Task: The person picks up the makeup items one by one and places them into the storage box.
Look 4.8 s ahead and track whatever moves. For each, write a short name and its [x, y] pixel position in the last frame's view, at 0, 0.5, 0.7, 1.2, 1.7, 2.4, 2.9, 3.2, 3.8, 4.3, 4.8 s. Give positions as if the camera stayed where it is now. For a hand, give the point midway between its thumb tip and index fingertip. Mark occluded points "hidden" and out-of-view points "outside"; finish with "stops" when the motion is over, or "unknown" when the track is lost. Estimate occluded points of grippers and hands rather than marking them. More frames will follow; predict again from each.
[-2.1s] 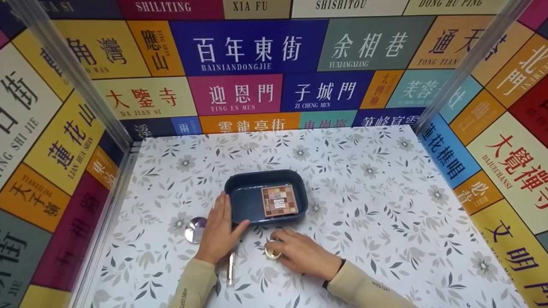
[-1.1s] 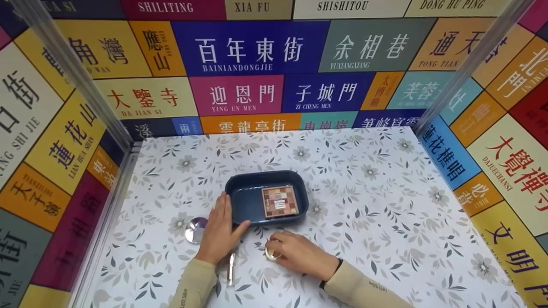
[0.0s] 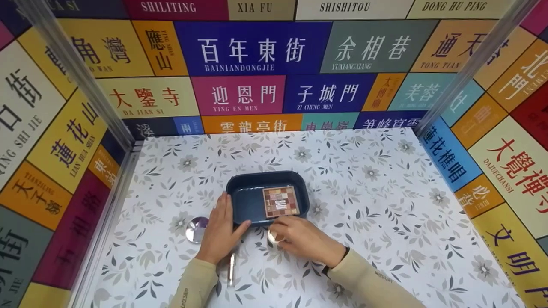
small round gold-lidded jar: [275, 235] [274, 231] [273, 228] [270, 219] [267, 209] [259, 200] [254, 198] [250, 198] [247, 199] [243, 199] [241, 198]
right hand: [278, 233] [277, 230] [276, 225] [273, 215] [271, 206] [262, 198] [258, 195] [254, 195] [251, 194] [247, 196] [245, 196]

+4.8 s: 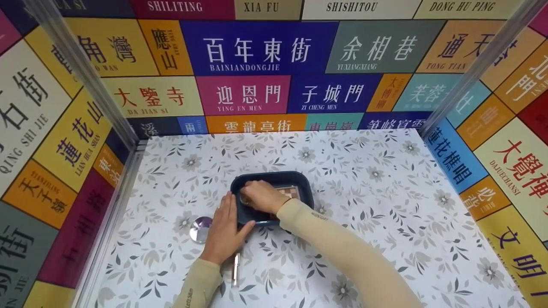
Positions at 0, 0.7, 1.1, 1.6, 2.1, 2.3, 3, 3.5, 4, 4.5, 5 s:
right hand: [249, 196] [248, 194] [248, 193] [247, 191] [253, 182] [260, 178] [284, 179] [296, 186] [301, 190] stops

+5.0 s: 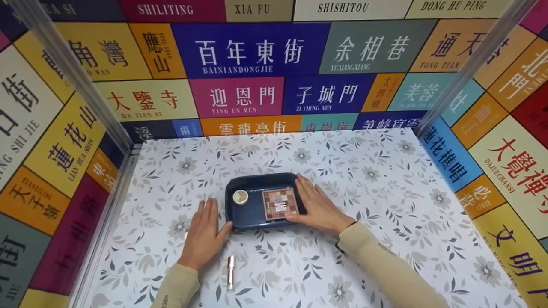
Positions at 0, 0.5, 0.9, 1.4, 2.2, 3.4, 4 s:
round mirrored silver compact: hidden hidden hidden [201, 233] [203, 227] [223, 203] [237, 199]
left hand: [229, 207] [223, 219] [219, 223] [213, 225] [215, 218] [236, 196] [250, 193]

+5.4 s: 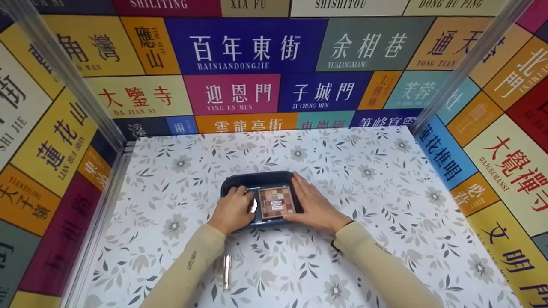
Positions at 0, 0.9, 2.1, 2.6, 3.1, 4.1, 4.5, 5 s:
left hand: [257, 203] [259, 204] [262, 205] [263, 194] [260, 190] [257, 230] [252, 244] [238, 262]

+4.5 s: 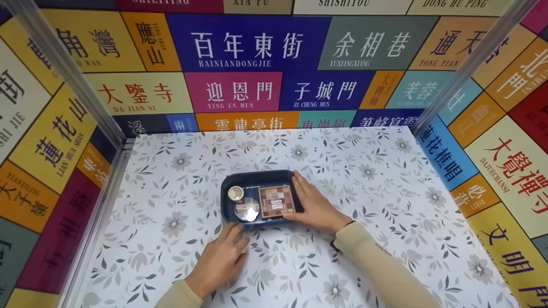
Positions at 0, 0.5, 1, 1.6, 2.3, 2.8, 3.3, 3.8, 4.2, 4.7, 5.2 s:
metallic lipstick tube: [226, 272] [226, 272] [225, 273] [226, 273] [233, 251] [241, 227] hidden hidden hidden hidden hidden
left hand: [252, 243] [238, 261] [230, 274] [233, 275] [236, 248] [242, 224] [249, 203] [258, 187] [259, 186] [256, 191] [254, 193]

